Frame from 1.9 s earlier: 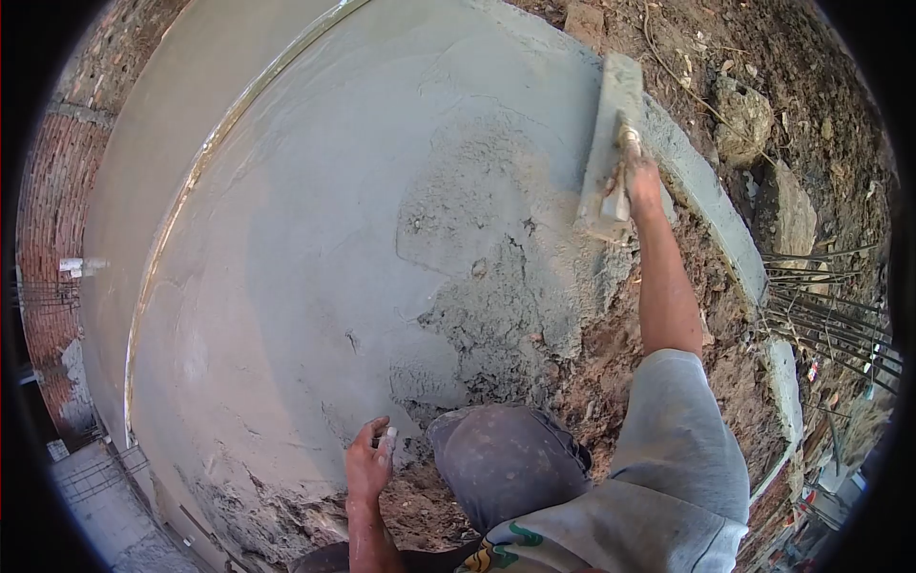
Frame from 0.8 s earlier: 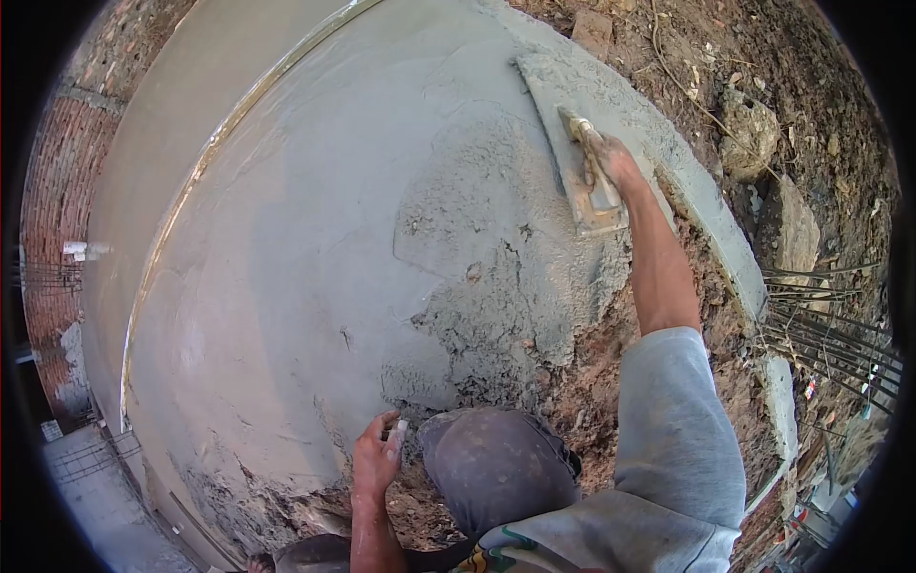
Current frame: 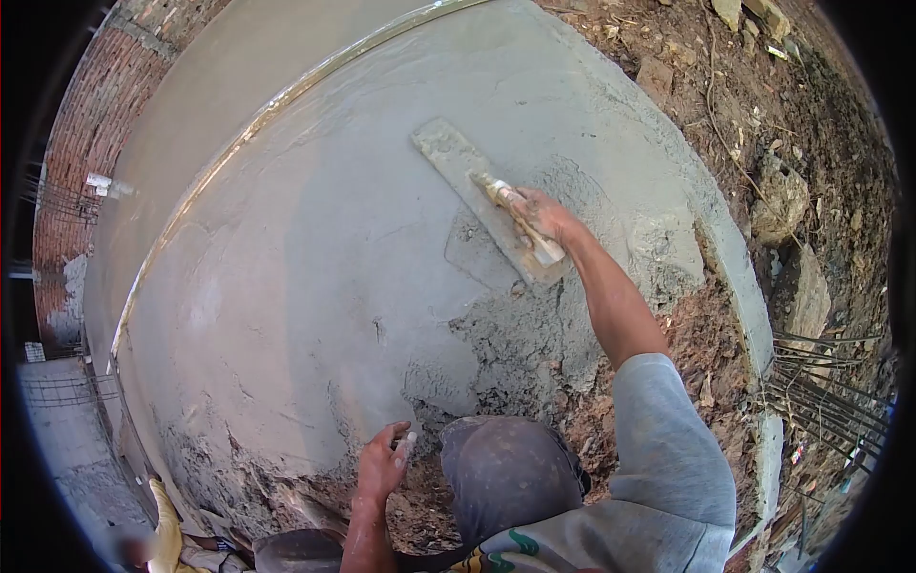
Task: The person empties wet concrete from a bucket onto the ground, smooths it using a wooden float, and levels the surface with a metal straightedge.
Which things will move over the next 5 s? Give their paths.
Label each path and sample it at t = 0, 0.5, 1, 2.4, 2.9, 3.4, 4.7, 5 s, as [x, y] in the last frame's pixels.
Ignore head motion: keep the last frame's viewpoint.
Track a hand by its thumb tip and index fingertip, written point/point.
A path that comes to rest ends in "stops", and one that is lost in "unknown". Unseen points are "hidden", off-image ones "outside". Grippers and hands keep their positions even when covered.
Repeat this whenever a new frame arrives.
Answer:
wooden hand float: [490, 201] [444, 342] [563, 241] [788, 508] hidden hidden hidden hidden
left hand: [413, 437]/[406, 426] [400, 430]/[391, 416] [331, 472]/[320, 454] unknown
right hand: [509, 199]/[506, 208] [461, 382]/[477, 358] [588, 228]/[577, 240] outside/[778, 545] unknown

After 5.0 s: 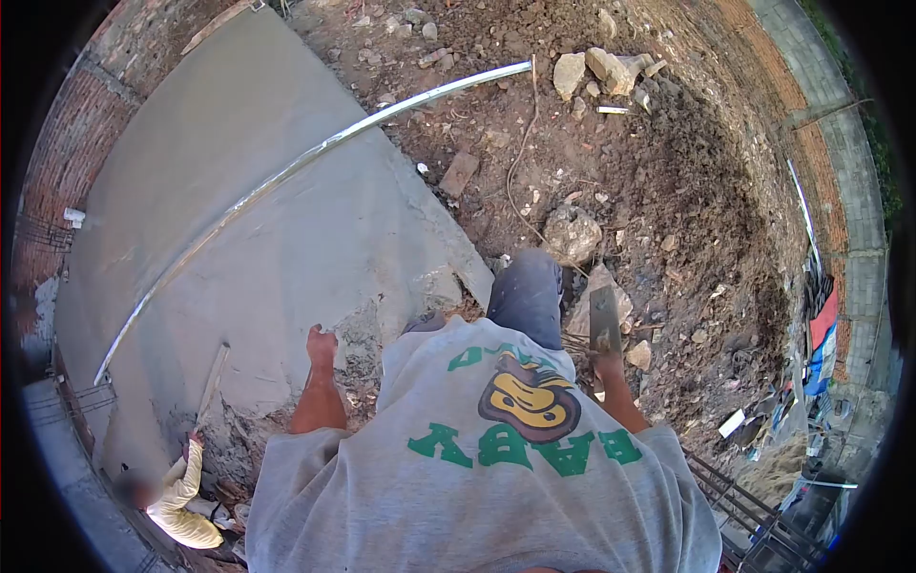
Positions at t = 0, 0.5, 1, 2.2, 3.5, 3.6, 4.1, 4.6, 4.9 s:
wooden hand float: [604, 327] [611, 273] [536, 87] [478, 173] [584, 250] stops
long metal straightedge: [236, 209] [236, 209] [236, 209] [236, 209] [236, 209] [321, 150] [319, 157] [324, 99] [324, 57]
left hand: [328, 326]/[327, 330] [415, 220]/[408, 230] [482, 73]/[471, 79] [473, 130]/[482, 130] [404, 119]/[409, 131] [398, 107]/[409, 117] [403, 96]/[407, 100] [437, 32]/[440, 40] outside/[456, 8]
right hand: [593, 355]/[595, 358] [618, 234]/[620, 233] [570, 61]/[564, 56] [473, 91]/[462, 97] [491, 72]/[481, 63] [501, 82]/[495, 73] [516, 78]/[516, 74] [525, 35]/[526, 33] [505, 23]/[503, 19]

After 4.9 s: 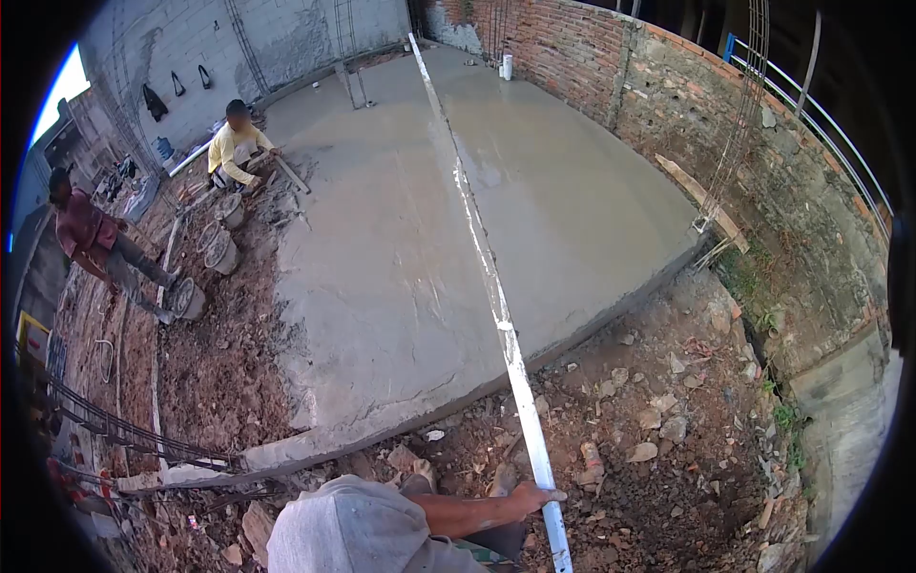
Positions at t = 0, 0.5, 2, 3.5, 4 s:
long metal straightedge: [502, 318] [494, 214] [463, 198] [514, 260] [507, 268]
left hand: [565, 495]/[557, 497] [553, 482]/[544, 477] [551, 323]/[545, 336] [552, 325]/[543, 331] [557, 369]/[549, 371]
right hand: [568, 557]/[583, 555] [540, 545]/[558, 541] [634, 504]/[645, 495] [606, 412]/[619, 412] [593, 400]/[604, 397]

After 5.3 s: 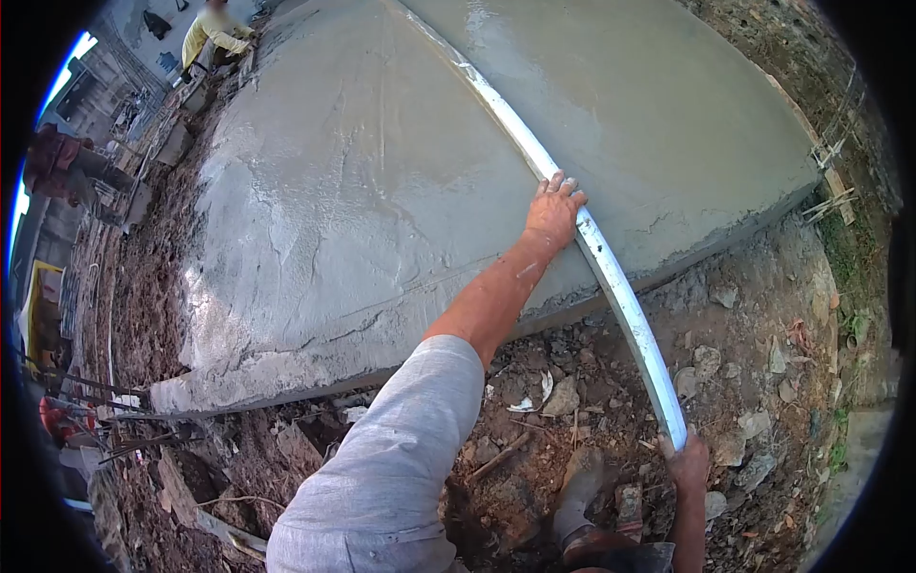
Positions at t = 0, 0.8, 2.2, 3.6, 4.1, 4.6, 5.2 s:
long metal straightedge: [472, 76] [448, 71] [398, 81] [335, 83] [332, 87] [325, 91] [323, 91]
left hand: [568, 216]/[580, 199] [536, 207]/[550, 190] [481, 202]/[494, 185] [440, 213]/[433, 201] [430, 216]/[423, 201] [410, 222]/[403, 208] [405, 231]/[400, 218]
right hand: [661, 443]/[688, 429] [635, 439]/[657, 435] [582, 440]/[610, 426] [490, 431]/[519, 423] [478, 434]/[506, 425] [453, 441]/[481, 437] [454, 451]/[483, 438]

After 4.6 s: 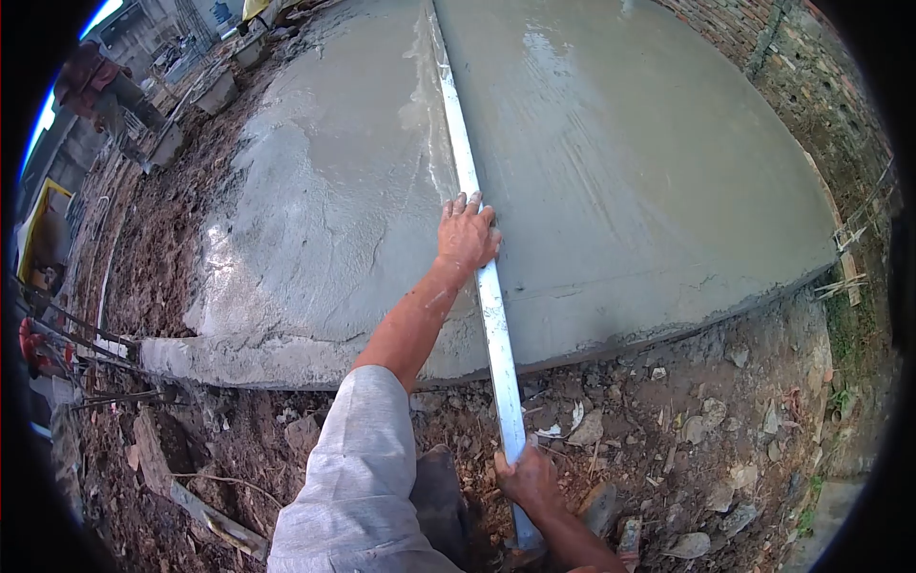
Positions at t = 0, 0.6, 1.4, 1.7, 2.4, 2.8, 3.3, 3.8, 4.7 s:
long metal straightedge: [447, 77] [443, 76] [434, 75] [435, 81] [419, 83] [393, 75] [414, 136] [383, 77] [341, 82]
left hand: [495, 235]/[489, 219] [490, 243]/[485, 228] [483, 238]/[478, 225] [485, 254]/[480, 237] [454, 252]/[451, 242] [439, 286]/[425, 266] [473, 431]/[422, 412] [485, 447]/[463, 446] [422, 472]/[409, 459]
right hand: [504, 460]/[526, 458] [500, 470]/[526, 460] [496, 464]/[517, 459] [496, 480]/[518, 479] [457, 477]/[482, 471] [443, 470]/[483, 458] [443, 247]/[477, 233] [415, 182]/[443, 164] [381, 209]/[410, 192]

